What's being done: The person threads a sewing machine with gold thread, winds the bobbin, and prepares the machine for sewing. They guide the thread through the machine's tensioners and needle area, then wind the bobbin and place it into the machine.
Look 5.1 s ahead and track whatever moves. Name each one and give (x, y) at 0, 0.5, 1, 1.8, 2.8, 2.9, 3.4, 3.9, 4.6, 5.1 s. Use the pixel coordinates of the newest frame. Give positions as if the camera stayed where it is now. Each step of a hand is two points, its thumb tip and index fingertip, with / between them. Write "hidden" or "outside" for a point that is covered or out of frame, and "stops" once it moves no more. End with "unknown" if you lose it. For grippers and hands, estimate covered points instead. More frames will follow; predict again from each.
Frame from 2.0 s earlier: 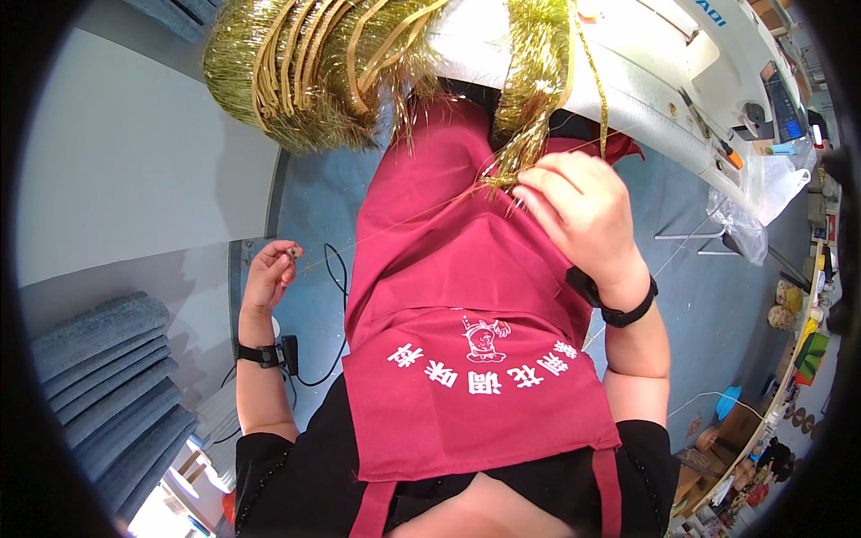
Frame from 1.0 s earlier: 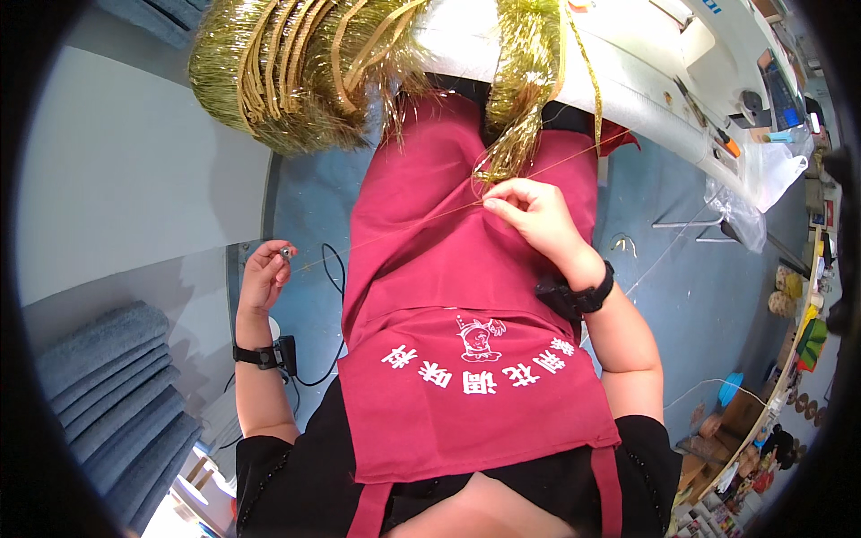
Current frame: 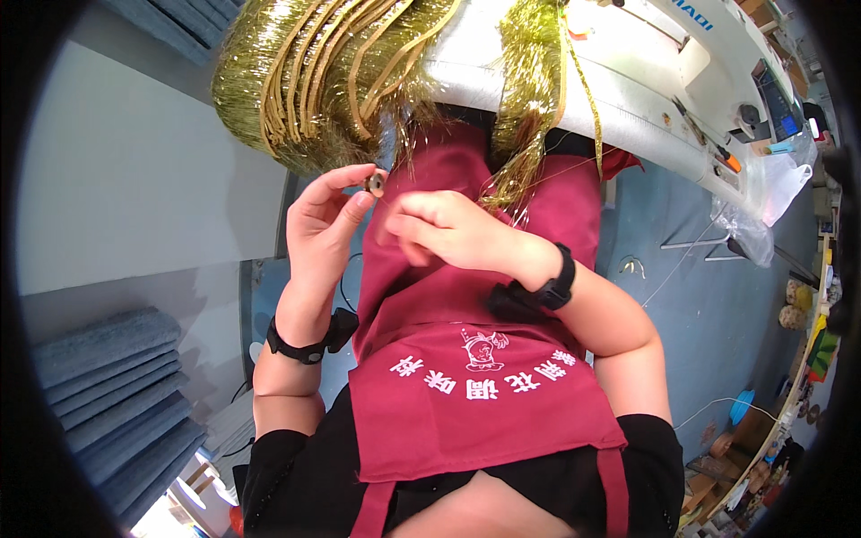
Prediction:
small metal bobbin: (375, 183) (451, 185) (555, 204) (551, 164) (472, 228) (456, 221) (448, 204) (473, 201) (490, 203) (613, 188)
thin gold thread: (545, 179) (556, 174) (599, 173) (577, 216) hidden hidden hidden (641, 139) (688, 121) (650, 151)
left hand: (368, 199)/(371, 170) (440, 199)/(449, 172) (542, 212)/(563, 189) (537, 173)/(557, 153) (462, 226)/(477, 213) (448, 223)/(460, 207) (439, 205)/(448, 193) (467, 200)/(476, 189) (483, 205)/(489, 192) (602, 190)/(619, 183)
right hand: (387, 227)/(389, 235) (459, 221)/(458, 230) (563, 192)/(553, 212) (555, 282)/(557, 266) (796, 58)/(792, 64) (789, 53)/(784, 58) (782, 39)/(777, 42) unknown

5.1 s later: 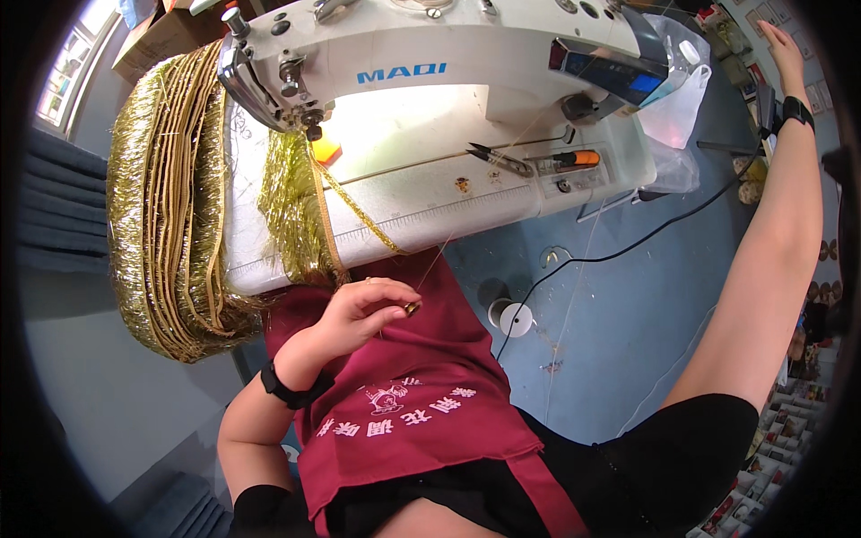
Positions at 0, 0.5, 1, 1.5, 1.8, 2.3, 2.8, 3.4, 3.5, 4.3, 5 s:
small metal bobbin: (412, 307) (450, 311) (454, 326) (443, 332) (432, 321) (433, 258) (489, 261) (525, 268) (550, 269) (502, 324) (477, 287)
thin gold thread: (457, 226) (468, 246) (470, 261) (463, 264) (459, 263) (458, 261) (499, 237) (496, 229) (493, 231) (512, 260) (473, 276)
left hand: (403, 312)/(416, 299) (438, 318)/(452, 307) (445, 332)/(459, 321) (433, 336)/(450, 324) (423, 328)/(439, 314) (426, 264)/(436, 247) (479, 260)/(494, 247) (474, 258)/(486, 240) (469, 259)/(484, 245) (477, 305)/(498, 294) (461, 295)/(468, 290)
right hand: (762, 21)/(762, 17) (775, 61)/(789, 75) (563, 207)/(565, 196) (465, 192)/(475, 186) (485, 202)/(482, 204) (499, 230)/(494, 234) (499, 261)/(505, 229) (524, 274)/(542, 243) (549, 275)/(570, 243) (502, 332)/(518, 322) (483, 288)/(479, 283)

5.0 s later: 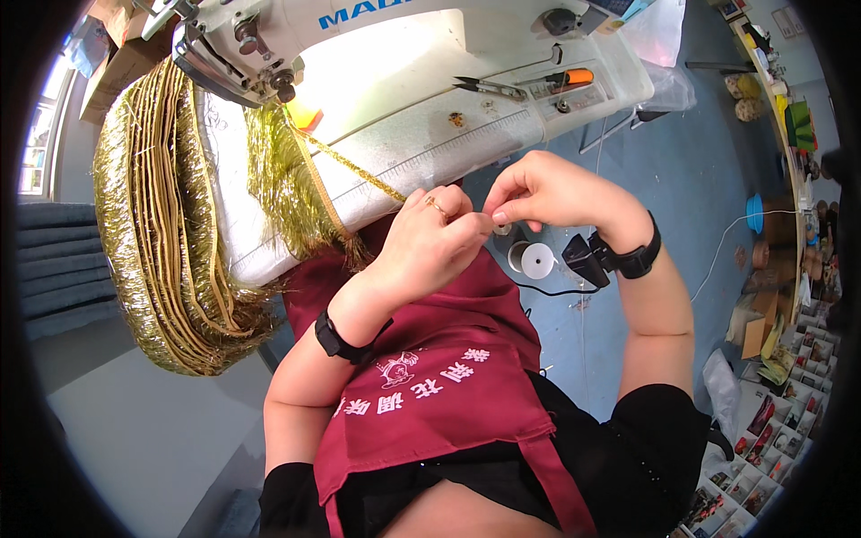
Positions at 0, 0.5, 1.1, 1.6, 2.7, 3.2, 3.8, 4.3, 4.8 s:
small metal bobbin: (492, 223) (495, 225) (497, 226) (647, 208) (492, 244) (493, 247) (493, 247) (489, 251) (723, 166)
thin gold thread: (487, 213) (481, 221) (505, 179) (522, 209) (422, 240) (474, 197) (496, 200) (495, 197) (500, 207)
left hand: (478, 236)/(484, 228) (473, 240)/(495, 230) (481, 234)/(485, 222) (477, 237)/(478, 193) (505, 292)/(521, 280) (469, 258)/(495, 260) (485, 255)/(486, 241) (489, 266)/(486, 242) (465, 257)/(467, 230)
right hand: (500, 223)/(494, 219) (492, 221)/(485, 215) (512, 235)/(503, 215) (641, 207)/(639, 187) (501, 252)/(496, 242) (499, 244)/(500, 248) (556, 170)/(565, 137) (500, 265)/(498, 245) (732, 176)/(722, 154)

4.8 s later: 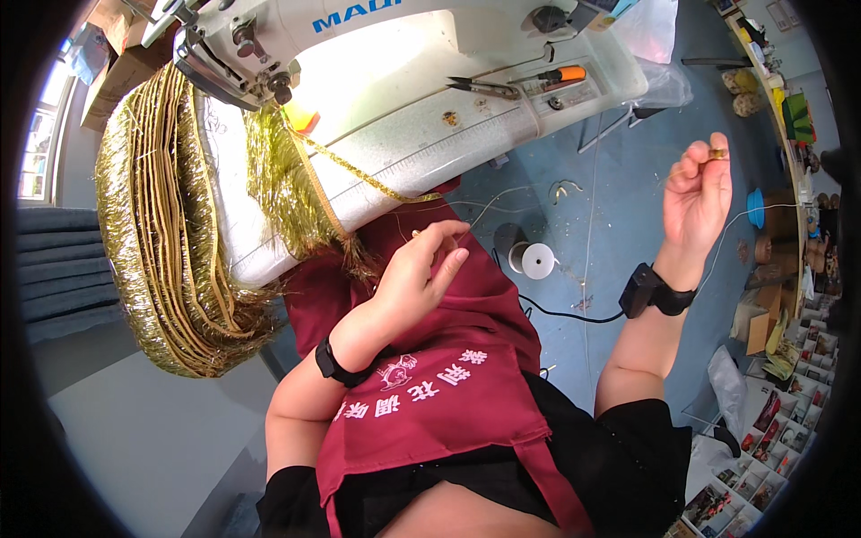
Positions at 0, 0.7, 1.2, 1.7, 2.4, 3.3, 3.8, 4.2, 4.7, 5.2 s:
small metal bobbin: (717, 153) (702, 65) (600, 27) (548, 103) hidden hidden hidden hidden hidden hidden
thin gold thread: (495, 202) (406, 235) (403, 230) (421, 244) (441, 259) (453, 235) (528, 257) (546, 207) (484, 224) (441, 205)
left hand: (462, 253)/(464, 227) (472, 288)/(479, 270) (465, 283)/(469, 267) (464, 283)/(471, 268) (509, 339)/(525, 323) (510, 352)/(528, 337) (478, 220)/(482, 149) (493, 206)/(525, 202) (496, 258)/(502, 250) (428, 264)/(421, 224)
right hand: (727, 163)/(716, 142) (709, 74)/(692, 52) (604, 28)/(595, 24) (541, 99)/(543, 88) (394, 100)/(400, 74) (479, 83)/(445, 91) (635, 184)/(604, 184) (684, 181)/(669, 171) (511, 142)/(501, 114) (450, 115)/(441, 120)

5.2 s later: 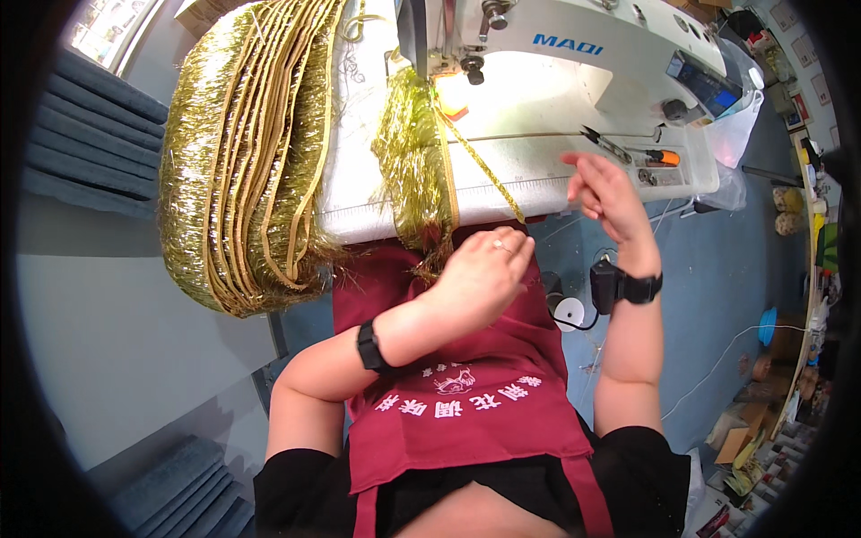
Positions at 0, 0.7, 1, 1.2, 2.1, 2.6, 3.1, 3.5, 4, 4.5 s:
gold tinsel fringe strip: (416, 161) (410, 128) (409, 126) (413, 132) (410, 153) (411, 144) (412, 142) (411, 147) (412, 141) (409, 135)
narrow gold sequin ribbon: (484, 167) (465, 158) (432, 202) (431, 197) (448, 174) (449, 169) (448, 168) (448, 169) (449, 162) (446, 155)
left hand: (520, 280)/(529, 242) (436, 163)/(442, 133) (434, 159)/(434, 135) (427, 174)/(431, 147) (442, 221)/(459, 189) (450, 217)/(457, 191) (454, 216)/(458, 191) (452, 213)/(459, 189) (455, 208)/(459, 186) (449, 201)/(457, 176)
right hand: (586, 159)/(569, 159) (466, 183)/(478, 182) (460, 253)/(451, 239) (493, 209)/(477, 186) (463, 232)/(453, 216) (488, 225)/(478, 215) (583, 147)/(568, 143) (592, 163)/(576, 157) (590, 162)/(574, 156) (584, 161)/(569, 157)

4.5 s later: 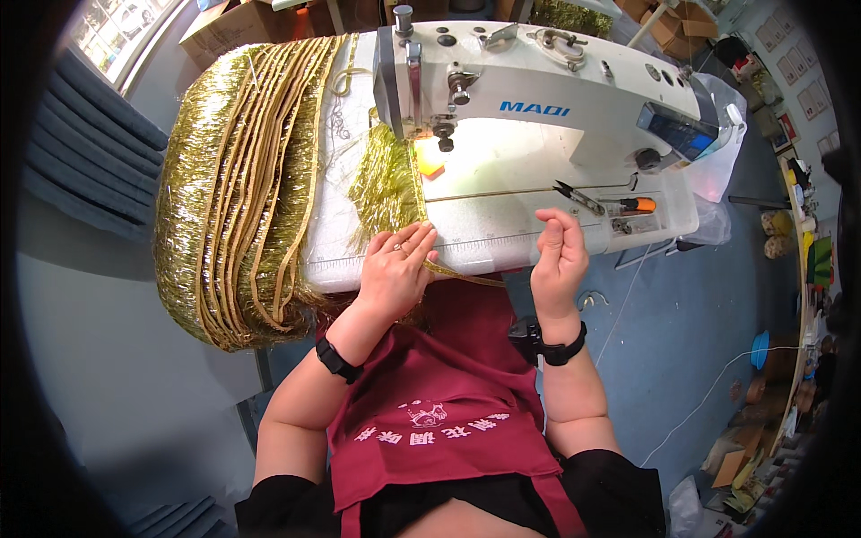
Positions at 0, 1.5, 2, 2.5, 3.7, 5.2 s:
gold tinsel fringe strip: (390, 191) (376, 163) (383, 184) (385, 187) (386, 171) (384, 172)
narrow gold sequin ribbon: (422, 213) (444, 237) (425, 254) (426, 259) (437, 250) (432, 257)
left hand: (425, 255)/(433, 232) (423, 200)/(426, 182) (422, 243)/(426, 221) (427, 251)/(429, 230) (425, 232)/(430, 215) (428, 244)/(427, 223)
right hand: (551, 220)/(538, 215) (545, 223)/(531, 218) (543, 224)/(529, 220) (539, 226)/(526, 221) (535, 235)/(521, 230) (530, 239)/(517, 236)

